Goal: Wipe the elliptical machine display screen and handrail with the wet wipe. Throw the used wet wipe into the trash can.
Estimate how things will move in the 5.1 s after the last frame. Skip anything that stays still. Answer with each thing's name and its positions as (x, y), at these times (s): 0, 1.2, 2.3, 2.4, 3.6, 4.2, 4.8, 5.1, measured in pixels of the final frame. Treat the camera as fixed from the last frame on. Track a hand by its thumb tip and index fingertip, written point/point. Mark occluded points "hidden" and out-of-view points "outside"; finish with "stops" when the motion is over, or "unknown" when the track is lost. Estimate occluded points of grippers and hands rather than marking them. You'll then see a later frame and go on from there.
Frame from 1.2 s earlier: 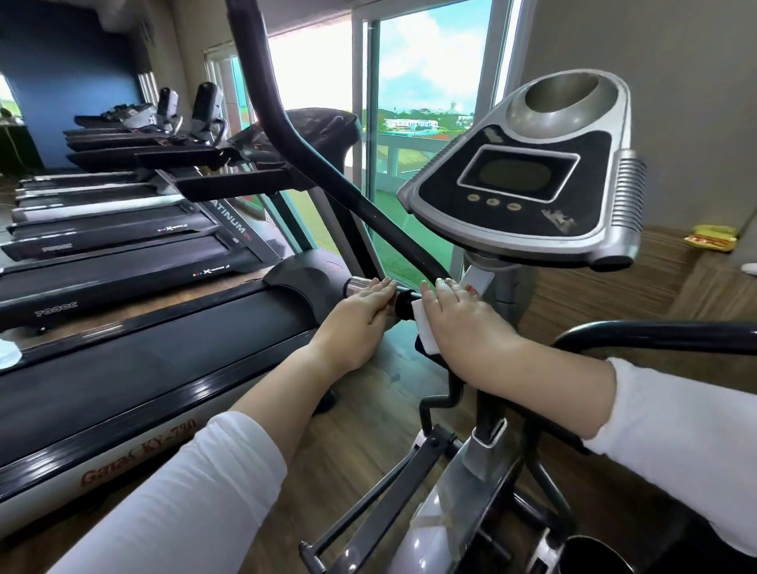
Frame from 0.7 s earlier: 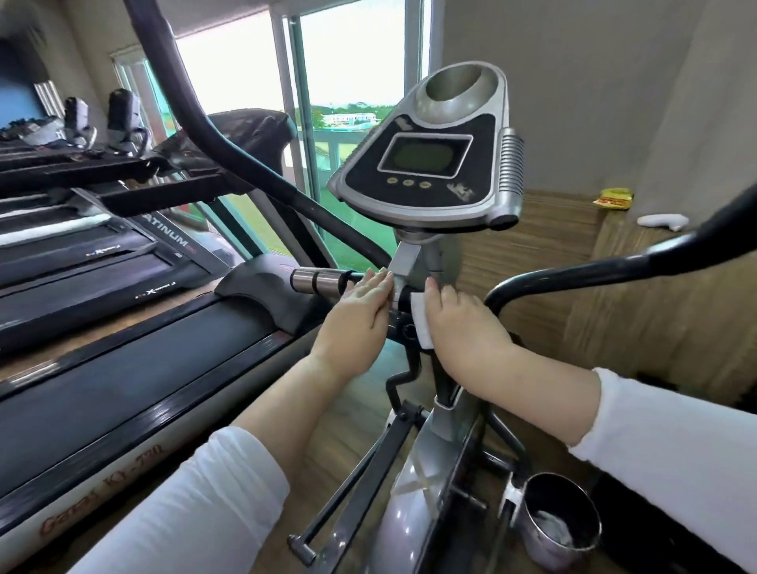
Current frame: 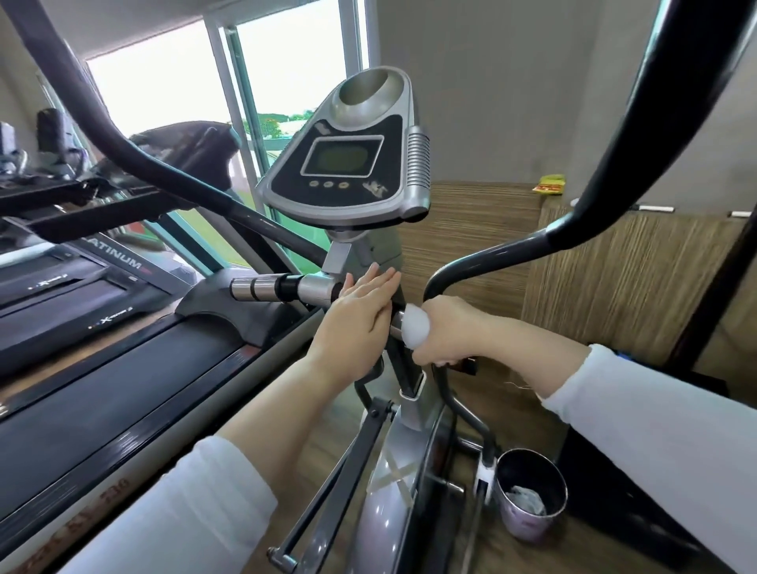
white wet wipe: (414, 325) (607, 341) (677, 381) (669, 373) (679, 350) (656, 355) (632, 366) (623, 345)
left hand: (380, 299)/(397, 268) (583, 312)/(585, 286) (667, 362)/(663, 363) (654, 355)/(652, 359) (679, 344)/(685, 345) (655, 349)/(639, 349) (605, 349)/(607, 341) (599, 332)/(585, 322)
right hand: (419, 356)/(423, 340) (599, 349)/(609, 352) (676, 396)/(680, 384) (687, 384)/(679, 380) (699, 349)/(673, 328) (670, 352)/(662, 350) (634, 356)/(633, 361) (641, 338)/(628, 343)

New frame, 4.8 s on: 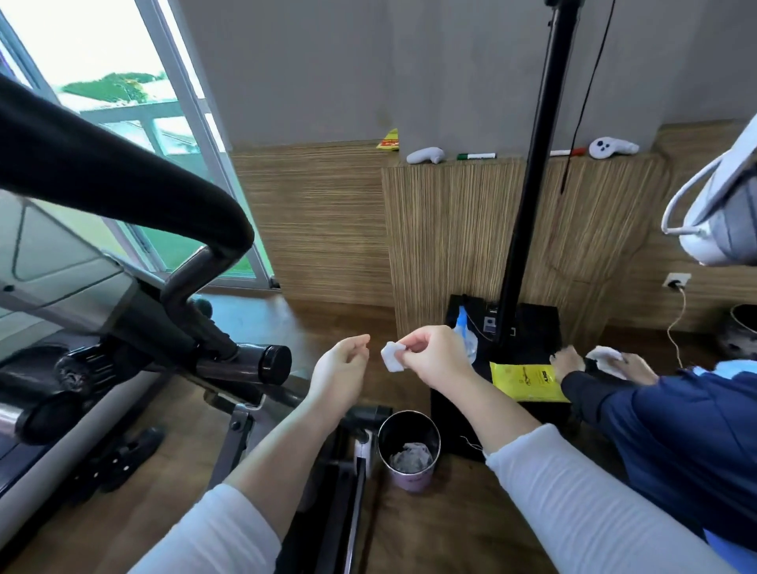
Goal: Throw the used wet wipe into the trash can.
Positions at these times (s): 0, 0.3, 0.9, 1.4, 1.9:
white wet wipe: (393, 356) (399, 327) (413, 392) (415, 421) (412, 440)
left hand: (363, 345)/(370, 332) (371, 320)/(367, 307) (381, 370)/(378, 359) (387, 417)/(385, 407) (385, 426)/(384, 417)
right hand: (393, 345)/(395, 350) (414, 318)/(405, 324) (563, 321)/(575, 305) (423, 421)/(418, 421) (416, 437)/(411, 427)

